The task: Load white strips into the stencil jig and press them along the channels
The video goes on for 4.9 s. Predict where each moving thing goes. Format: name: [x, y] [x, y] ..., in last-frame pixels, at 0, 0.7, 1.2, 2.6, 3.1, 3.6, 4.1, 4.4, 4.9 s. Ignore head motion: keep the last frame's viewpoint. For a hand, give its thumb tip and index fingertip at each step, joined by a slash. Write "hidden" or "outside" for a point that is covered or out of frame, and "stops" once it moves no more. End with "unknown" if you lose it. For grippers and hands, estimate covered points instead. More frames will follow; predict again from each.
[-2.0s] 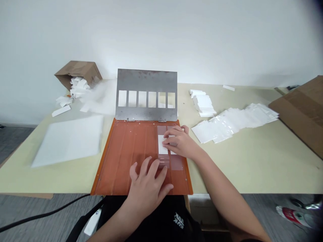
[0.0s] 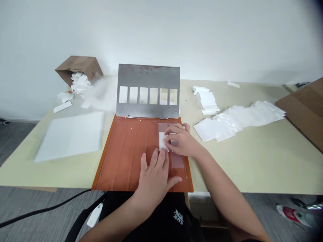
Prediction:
left hand: [181, 177]/[168, 154] [182, 174]/[168, 152] [184, 176]/[170, 152] [188, 180]/[170, 153] [187, 179]/[170, 152] [186, 177]/[170, 153] stops
right hand: [166, 142]/[166, 145] [167, 137]/[169, 144] [166, 137]/[168, 144] [166, 133]/[165, 131] [166, 132]/[164, 133] [166, 135]/[162, 133] [164, 139]/[164, 143] stops

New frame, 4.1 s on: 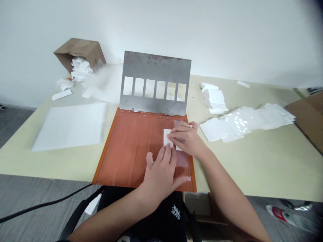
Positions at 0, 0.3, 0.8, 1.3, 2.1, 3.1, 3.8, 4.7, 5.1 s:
white strip in clear film: [180, 145] [180, 145] [180, 145] [180, 145] [180, 145] [180, 145] [180, 145] [184, 140] [185, 139]
left hand: [190, 176]/[174, 149] [190, 177]/[174, 148] [190, 177]/[174, 149] [191, 177]/[174, 148] [191, 175]/[174, 151] [187, 177]/[175, 150] [198, 191]/[185, 167] [195, 185]/[184, 160] [196, 176]/[185, 150]
right hand: [170, 136]/[169, 141] [170, 136]/[169, 141] [171, 136]/[169, 142] [172, 137]/[170, 142] [176, 143]/[162, 145] [174, 133]/[175, 130] unknown

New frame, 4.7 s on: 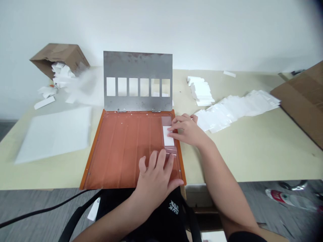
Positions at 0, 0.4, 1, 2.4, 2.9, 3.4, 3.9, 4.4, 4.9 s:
left hand: [182, 179]/[172, 156] [183, 170]/[173, 145] [185, 169]/[171, 146] [188, 171]/[175, 146] [188, 171]/[175, 145] [188, 171]/[175, 146] [188, 171]/[175, 146] [189, 172]/[175, 146] [189, 173]/[176, 147]
right hand: [168, 133]/[169, 133] [169, 132]/[169, 134] [168, 134]/[169, 135] [167, 133]/[169, 134] [167, 132]/[169, 133] [169, 125]/[166, 124] [171, 127]/[168, 125] [169, 133]/[169, 137] [169, 134]/[169, 138]

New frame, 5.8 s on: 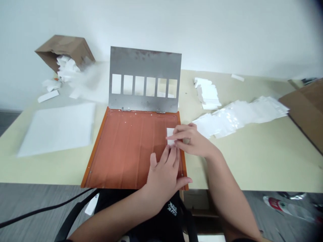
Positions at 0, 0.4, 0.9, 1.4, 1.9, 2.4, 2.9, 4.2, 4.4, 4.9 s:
white strip in clear film: [172, 136] [171, 137] [182, 129] [194, 126] [204, 124] [214, 122] hidden hidden hidden hidden
clear plastic backing sheet: hidden hidden hidden hidden [46, 135] [31, 141] [122, 150] [107, 157] [110, 160] [142, 167]
left hand: [192, 178]/[178, 150] [189, 177]/[178, 150] [179, 177]/[176, 149] [76, 141]/[71, 132] [72, 144]/[71, 134] [72, 151]/[65, 138] [116, 184]/[119, 178] [142, 161]/[145, 155] [148, 167]/[150, 165] [162, 114]/[162, 116]
right hand: [176, 140]/[167, 141] [172, 132]/[173, 132] [182, 121]/[177, 118] [191, 124]/[191, 118] unknown

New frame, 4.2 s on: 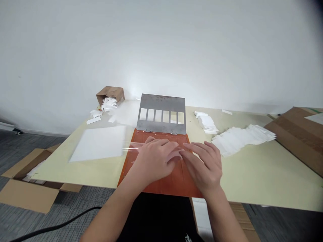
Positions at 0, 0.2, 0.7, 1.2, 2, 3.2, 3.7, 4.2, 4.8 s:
clear plastic backing sheet: [154, 151] [157, 152] [171, 164] [179, 162] [187, 163] [182, 135] [180, 134] [176, 131] [174, 120]
translucent film strip: hidden hidden hidden hidden hidden [192, 149] [192, 152] [190, 152] [183, 155]
left hand: [175, 154]/[176, 152] [181, 155]/[181, 156] [183, 129]/[183, 131] [183, 135]/[191, 130] [184, 143]/[185, 141] [177, 118]/[176, 118] unknown
right hand: [186, 154]/[178, 155] [188, 151]/[182, 150] [191, 147]/[188, 148] [195, 149]/[190, 148] [186, 150]/[180, 149] [197, 162]/[189, 159] [194, 171]/[188, 169] [195, 174]/[188, 172] [189, 171]/[188, 174]

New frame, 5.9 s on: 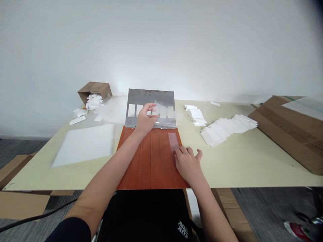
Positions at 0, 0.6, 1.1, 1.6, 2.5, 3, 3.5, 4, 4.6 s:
clear plastic backing sheet: [163, 113] [173, 125] [165, 134] [154, 149] [157, 170] [153, 182] [109, 150] [111, 118] [117, 109]
translucent film strip: [174, 146] [176, 158] stops
translucent film strip: hidden hidden hidden hidden [155, 148] [168, 152] stops
left hand: [157, 116]/[156, 106] [173, 127]/[175, 118] [168, 133]/[161, 122] [150, 150]/[156, 145] [149, 165]/[150, 162] [139, 175]/[139, 171] [91, 151]/[87, 146] [101, 114]/[94, 111] [103, 106]/[98, 101]
right hand: [180, 155]/[176, 155] [176, 129]/[180, 120] [167, 132]/[165, 125] [153, 146]/[150, 143] [158, 138]/[159, 145] [167, 132]/[167, 136] [169, 133]/[169, 135] [165, 134]/[166, 135] [164, 134]/[166, 136]

